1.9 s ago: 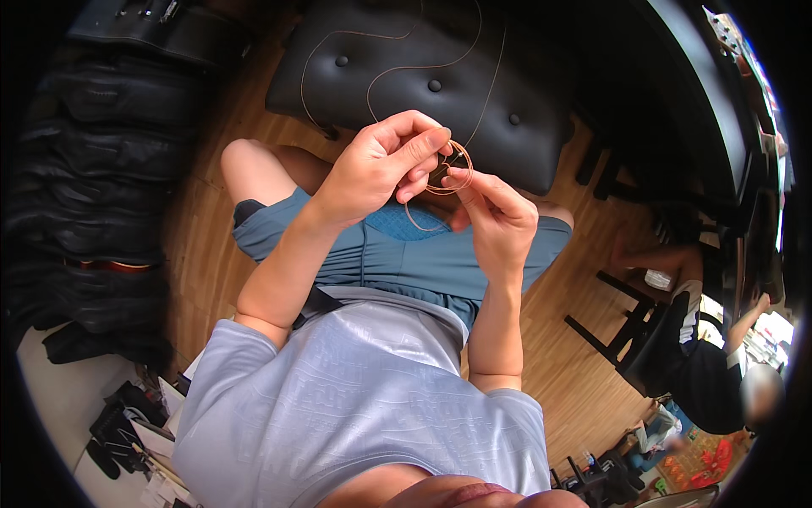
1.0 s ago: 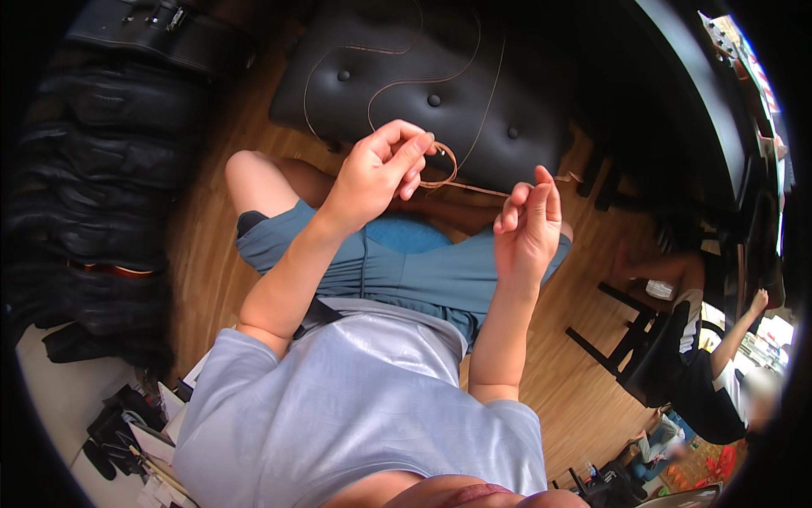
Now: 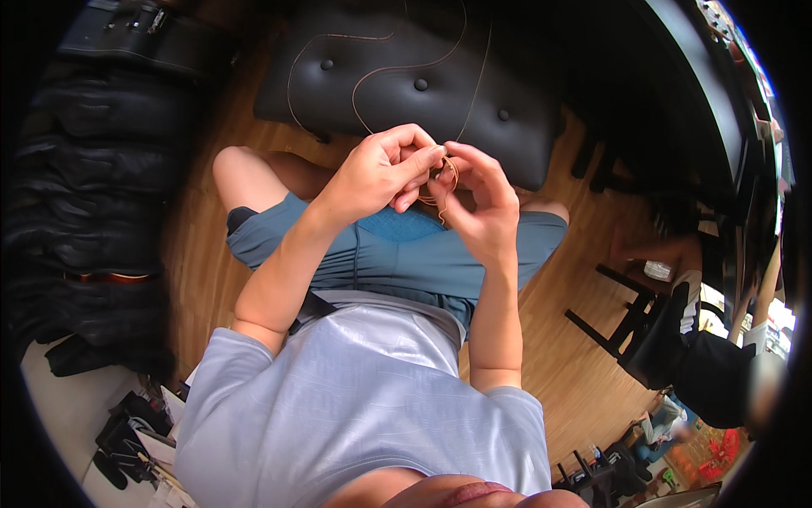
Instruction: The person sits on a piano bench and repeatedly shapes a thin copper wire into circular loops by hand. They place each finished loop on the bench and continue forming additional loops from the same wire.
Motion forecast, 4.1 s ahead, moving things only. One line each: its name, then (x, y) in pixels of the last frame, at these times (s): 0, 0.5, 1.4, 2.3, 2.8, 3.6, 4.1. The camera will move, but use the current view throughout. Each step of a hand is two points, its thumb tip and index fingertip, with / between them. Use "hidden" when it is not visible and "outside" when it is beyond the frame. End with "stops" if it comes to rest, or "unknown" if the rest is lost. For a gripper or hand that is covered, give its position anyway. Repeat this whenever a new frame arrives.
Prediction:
thin copper wire: (440, 180) (435, 172) (440, 191) (432, 198) (445, 191) (446, 154) (449, 155)
left hand: (439, 149)/(439, 165) (432, 147)/(430, 159) (441, 162)/(440, 177) (437, 162)/(435, 182) (444, 168)/(441, 182) (426, 147)/(444, 149) (431, 152)/(443, 144)
right hand: (434, 188)/(444, 149) (521, 155)/(506, 134) (447, 205)/(460, 149) (434, 189)/(440, 174) (466, 148)/(465, 140) (462, 161)/(458, 152) (458, 167)/(460, 150)

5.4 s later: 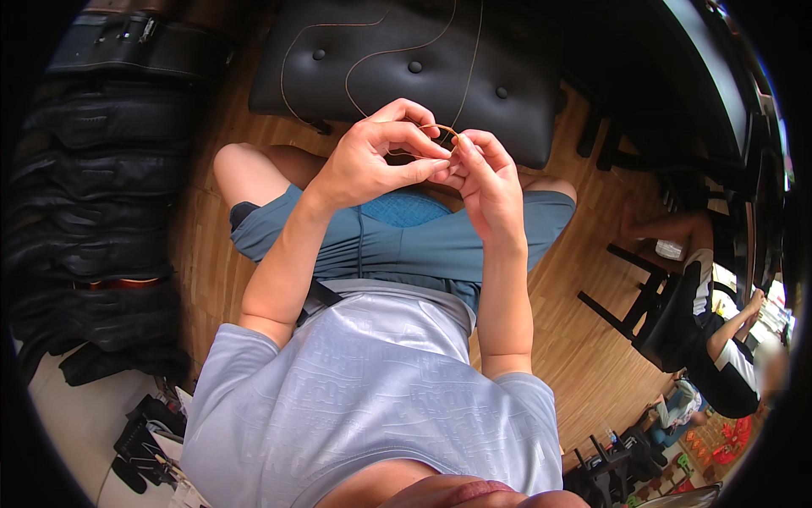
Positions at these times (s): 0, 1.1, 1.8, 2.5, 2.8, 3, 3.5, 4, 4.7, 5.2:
thin copper wire: (441, 137) (438, 143) (455, 144) (435, 146) (432, 141) (440, 143) (451, 150) (454, 160) (451, 149) (450, 153)
left hand: (437, 169)/(440, 155) (420, 123)/(430, 117) (430, 141)/(439, 130) (425, 133)/(428, 115) (423, 121)/(419, 103) (432, 128)/(422, 123) (424, 129)/(447, 128) (425, 149)/(445, 146) (423, 143)/(431, 129) (421, 155)/(436, 143)
right hand: (467, 141)/(454, 136) (460, 142)/(448, 136) (481, 132)/(465, 130) (452, 148)/(444, 139) (446, 146)/(442, 136) (456, 145)/(450, 138) (477, 140)/(462, 139) (479, 145)/(461, 146) (474, 139)/(463, 136) (473, 141)/(459, 138)

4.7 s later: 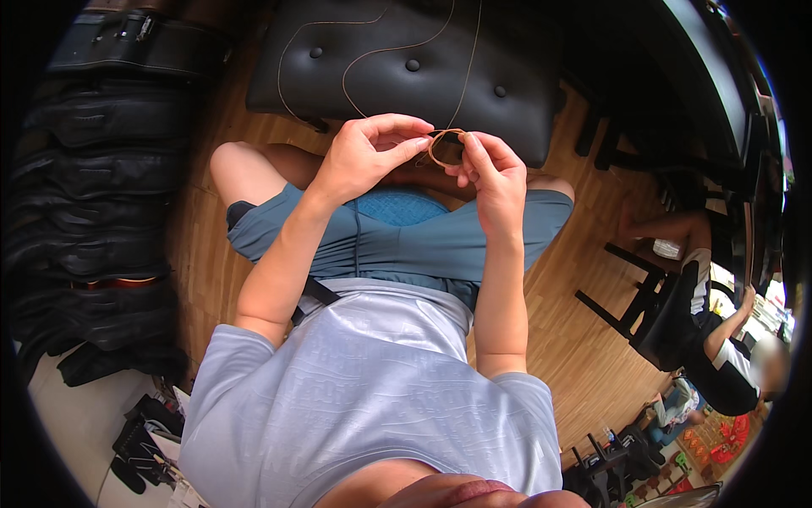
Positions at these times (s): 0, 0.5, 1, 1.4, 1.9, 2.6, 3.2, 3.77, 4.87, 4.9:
thin copper wire: (448, 147) (447, 152) (434, 159) (438, 147) (451, 141) (443, 129) (531, 46) stops
thin copper wire: (469, 71) (469, 71) (469, 71) (469, 71) (469, 71) (469, 71) (469, 71) (469, 71) (476, 55) (477, 55)
left hand: (420, 141)/(428, 128) (418, 154)/(434, 141) (420, 169)/(428, 160) (424, 143)/(419, 133) (421, 145)/(430, 136) (417, 123)/(425, 112) (466, 53)/(453, 54) (457, 63)/(436, 76) (458, 83)/(445, 88) (458, 83)/(445, 88)
right hand: (472, 138)/(461, 135) (470, 139)/(456, 136) (454, 143)/(437, 143) (462, 140)/(449, 136) (477, 134)/(466, 127) (466, 138)/(462, 127) (543, 55)/(542, 55) (521, 68)/(522, 93) outside outside

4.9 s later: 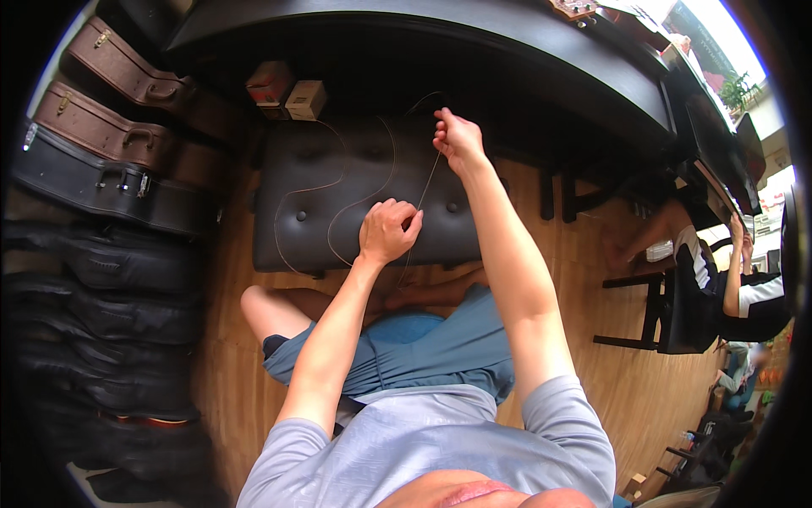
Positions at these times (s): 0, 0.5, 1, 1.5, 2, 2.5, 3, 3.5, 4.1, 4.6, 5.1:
thin copper wire: (424, 193) (430, 205) (433, 204) (426, 205) (420, 190) (449, 265) (460, 204) (431, 224) (459, 233) (451, 215) (437, 224)
left hand: (419, 213)/(411, 220) (418, 217)/(409, 227) (416, 220)/(406, 229) (423, 226)/(412, 230) (440, 251)/(423, 201) (435, 249)/(425, 215) (442, 222)/(436, 230) (443, 230)/(438, 231) (446, 232)/(445, 232) (442, 218)/(443, 219) (441, 229)/(438, 230)
right hand: (444, 108)/(434, 114) (542, 116)/(534, 112) (563, 162)/(563, 152) (542, 225)/(534, 219) (525, 225)/(546, 247) (501, 220)/(529, 236) (505, 198)/(499, 210) (434, 211)/(433, 200) (471, 233)/(465, 250) (482, 194)/(466, 184) (436, 202)/(434, 186)

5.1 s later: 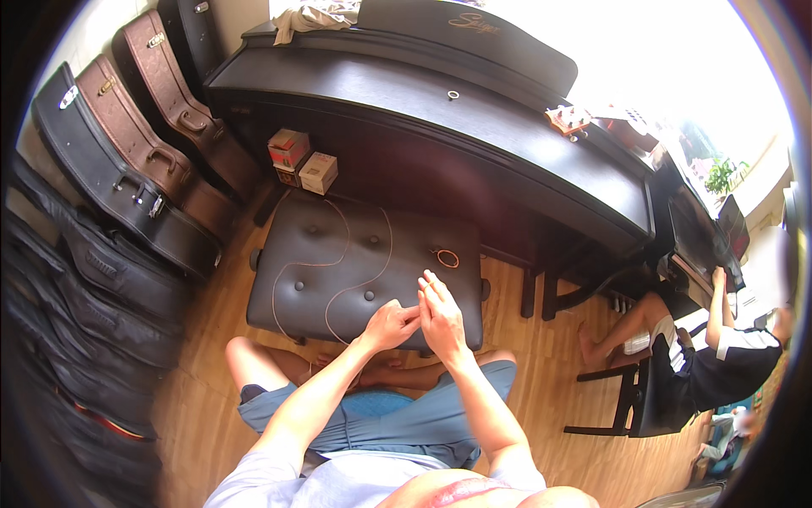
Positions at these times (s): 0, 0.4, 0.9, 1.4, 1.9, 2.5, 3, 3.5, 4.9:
thin copper wire: (420, 315) (435, 325) (423, 302) (422, 303) (419, 303) (417, 315) (415, 303) (409, 298) (400, 286)
left hand: (423, 319)/(421, 320) (429, 326)/(427, 323) (418, 299)/(419, 300) (417, 294)/(420, 301) (416, 297)/(419, 300) (412, 296)/(417, 298) (410, 293)/(415, 295) (401, 284)/(406, 292) (388, 274)/(397, 281)
right hand: (422, 295)/(423, 282) (440, 321)/(443, 333) (434, 295)/(426, 306) (434, 293)/(425, 304) (431, 294)/(421, 300) (427, 310)/(419, 304) (422, 299)/(421, 293) (418, 299)/(419, 294) (428, 364)/(423, 362)

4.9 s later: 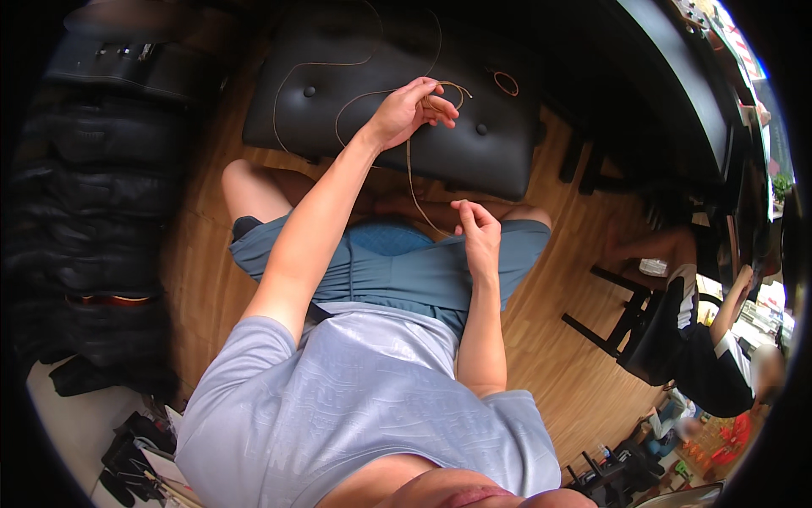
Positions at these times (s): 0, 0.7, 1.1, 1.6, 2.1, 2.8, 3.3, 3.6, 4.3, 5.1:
thin copper wire: (444, 99) (449, 102) (449, 101) (458, 111) (456, 116) (462, 109) (462, 112) (454, 113) (456, 121) (452, 131)
left hand: (431, 81)/(442, 91) (437, 82)/(445, 94) (437, 80)/(446, 93) (448, 92)/(455, 104) (452, 96)/(456, 108) (448, 89)/(453, 102) (451, 90)/(457, 102) (449, 91)/(454, 103) (455, 101)/(461, 108) (457, 101)/(460, 108)
right hand: (461, 204)/(455, 200) (460, 224)/(452, 212) (489, 191)/(474, 189) (467, 124)/(454, 119) (438, 134)/(443, 119) (573, 163)/(572, 155) (632, 198)/(633, 190) (574, 150)/(569, 144) (513, 127)/(516, 127) (452, 136)/(450, 117)

